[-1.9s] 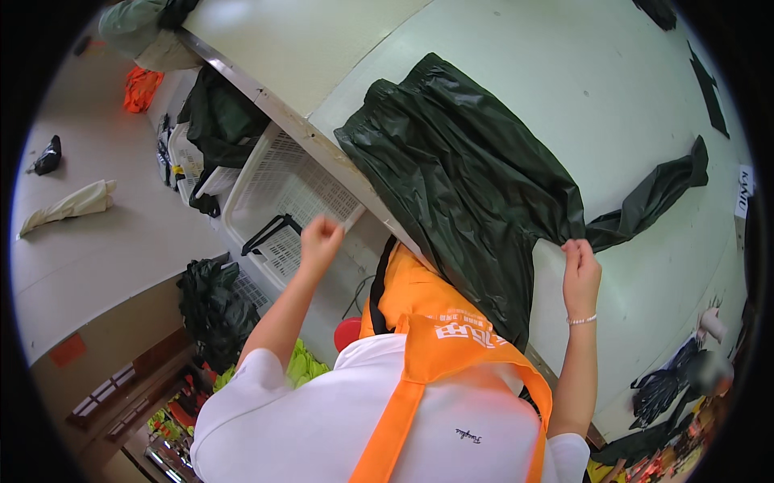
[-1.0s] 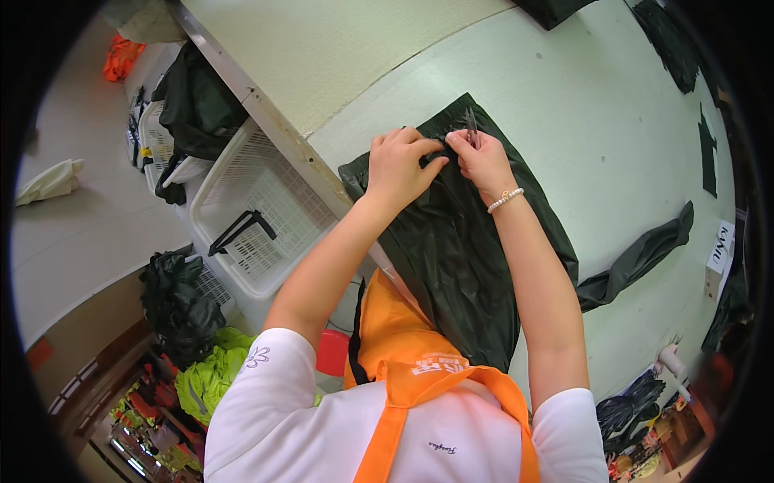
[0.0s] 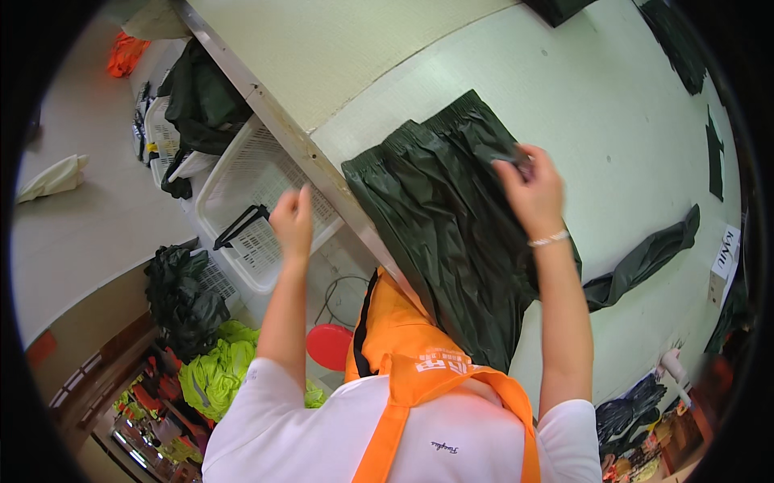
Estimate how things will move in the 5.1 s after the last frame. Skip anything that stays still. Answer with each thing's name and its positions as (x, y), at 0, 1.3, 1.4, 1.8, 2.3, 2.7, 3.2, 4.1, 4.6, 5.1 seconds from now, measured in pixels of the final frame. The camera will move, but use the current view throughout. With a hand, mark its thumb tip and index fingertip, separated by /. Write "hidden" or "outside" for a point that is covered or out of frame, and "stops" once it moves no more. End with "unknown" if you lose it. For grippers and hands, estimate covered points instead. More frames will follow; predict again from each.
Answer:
dark green rain pants: (472, 229) (504, 260) (508, 261) (711, 358) (519, 253) (506, 250) (494, 246) (532, 242) (521, 314) (499, 283)
small thread snips: (522, 165) hidden hidden hidden hidden hidden hidden hidden (534, 412) (567, 418)
left hand: (311, 200)/(306, 209) (521, 130)/(521, 110) (525, 130)/(523, 110) unknown
right hand: (516, 161)/(524, 155) (492, 374)/(510, 364) (495, 376)/(514, 366) (658, 463)/(667, 470) (537, 383)/(548, 365) (601, 371)/(609, 358) (564, 187)/(570, 188) (597, 321)/(600, 321) (538, 409)/(544, 416) (563, 420)/(567, 420)

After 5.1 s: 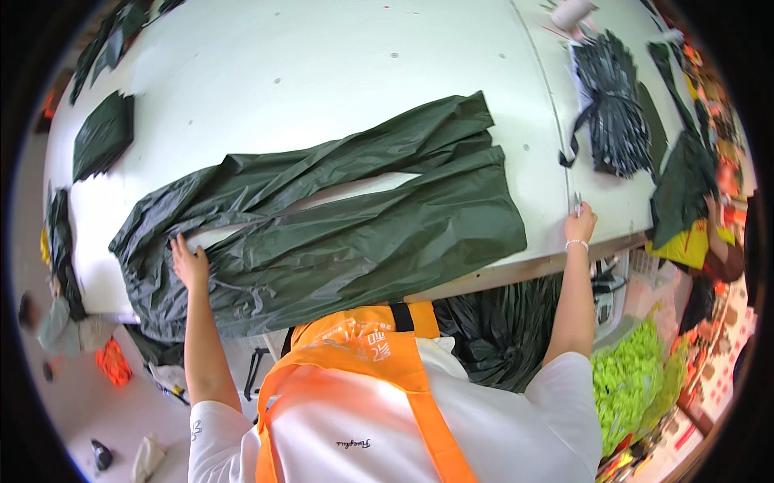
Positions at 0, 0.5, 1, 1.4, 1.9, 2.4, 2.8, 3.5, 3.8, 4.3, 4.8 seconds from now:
dark green rain pants: (327, 229) (302, 231) (308, 224) (285, 189) (274, 208) (263, 217) (289, 212) (236, 236) (264, 243) (304, 147) (314, 145)
left hand: (194, 249)/(176, 233) (206, 260)/(193, 247) (193, 263)/(183, 240) (188, 277)/(181, 249) (189, 248)/(182, 242) (193, 196)/(173, 181) (161, 330)/(167, 337) (124, 335)/(127, 326) (91, 306)/(94, 297) (195, 261)/(174, 244) (190, 270)/(178, 245)
right hand: (575, 213)/(582, 206) (466, 78)/(484, 89) (524, 146)/(522, 137) (501, 57)/(492, 56) (556, 145)/(550, 144) (316, 128)/(323, 103) (550, 247)/(561, 240) (641, 267)/(636, 254) (638, 114)/(625, 107) (497, 93)/(511, 89) (539, 53)/(541, 57)

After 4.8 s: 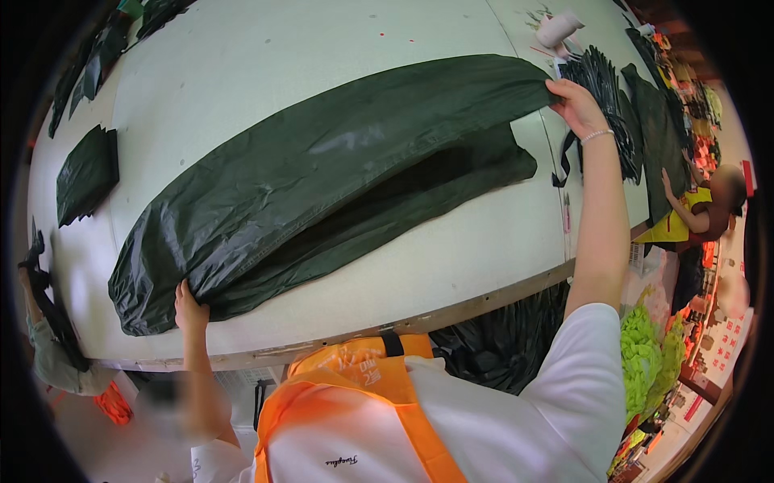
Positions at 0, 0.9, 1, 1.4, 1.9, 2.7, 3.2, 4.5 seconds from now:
dark green rain pants: (333, 175) (311, 201) (295, 222) (253, 244) (223, 265) (235, 251) (229, 230) (232, 228)
left hand: (200, 306)/(184, 280) (224, 324)/(203, 304) (223, 339)/(197, 319) (120, 272)/(118, 278) (109, 275)/(117, 272) (177, 303)/(170, 286) (197, 287)/(192, 266) (194, 297)/(192, 289)
right hand: (545, 86)/(546, 90) (584, 195)/(589, 191) (560, 179)/(573, 171) (277, 157)/(294, 151) (225, 199)/(245, 202) (219, 331)/(207, 326) (209, 308)/(205, 307) (202, 306)/(200, 307)

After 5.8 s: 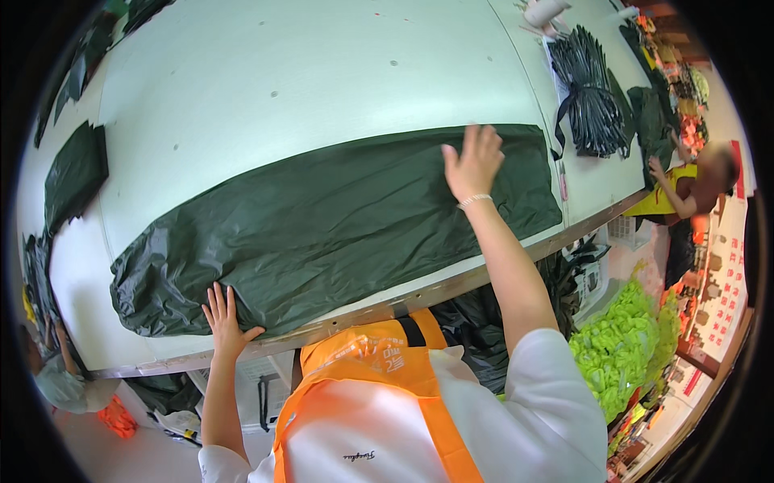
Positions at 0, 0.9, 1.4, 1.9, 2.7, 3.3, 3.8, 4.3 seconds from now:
dark green rain pants: (345, 223) (323, 230) (302, 215) (318, 263) (315, 261) (318, 266) (354, 257) (354, 257)
left hand: (262, 330)/(227, 287) (195, 324)/(192, 295) (174, 326)/(181, 316) (194, 315)/(192, 312) (234, 306)/(218, 303) (154, 314)/(159, 321) (254, 307)/(229, 278) (210, 298)/(193, 272)
right hand: (453, 148)/(486, 131) (505, 255)/(500, 226) (468, 230)/(453, 211) (509, 197)/(513, 197) (269, 307)/(247, 284) (267, 305)/(246, 278) (317, 277)/(315, 242) (529, 188)/(546, 173)

